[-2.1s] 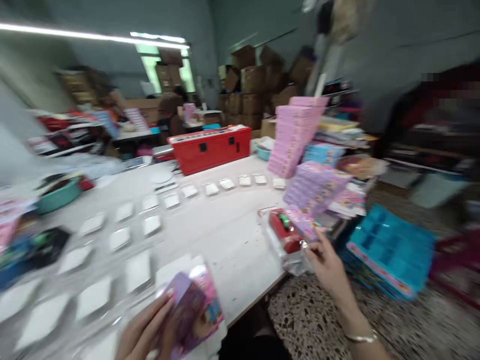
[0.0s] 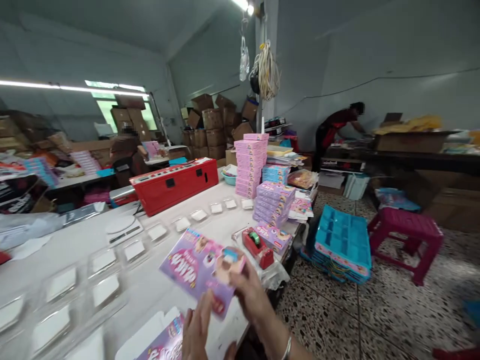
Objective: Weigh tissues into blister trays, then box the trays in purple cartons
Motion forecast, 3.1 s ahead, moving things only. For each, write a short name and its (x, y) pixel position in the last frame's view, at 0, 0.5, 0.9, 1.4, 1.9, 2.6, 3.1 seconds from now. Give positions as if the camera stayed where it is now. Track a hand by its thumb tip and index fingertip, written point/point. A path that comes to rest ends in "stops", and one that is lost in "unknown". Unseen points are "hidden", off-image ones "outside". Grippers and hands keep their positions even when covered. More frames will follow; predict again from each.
purple printed carton: (203, 270) (274, 232) (268, 234) stops
purple printed carton: (163, 341) (163, 341) outside outside outside outside (142, 356)
right hand: (232, 271)/(230, 249) (285, 229)/(288, 232) unknown

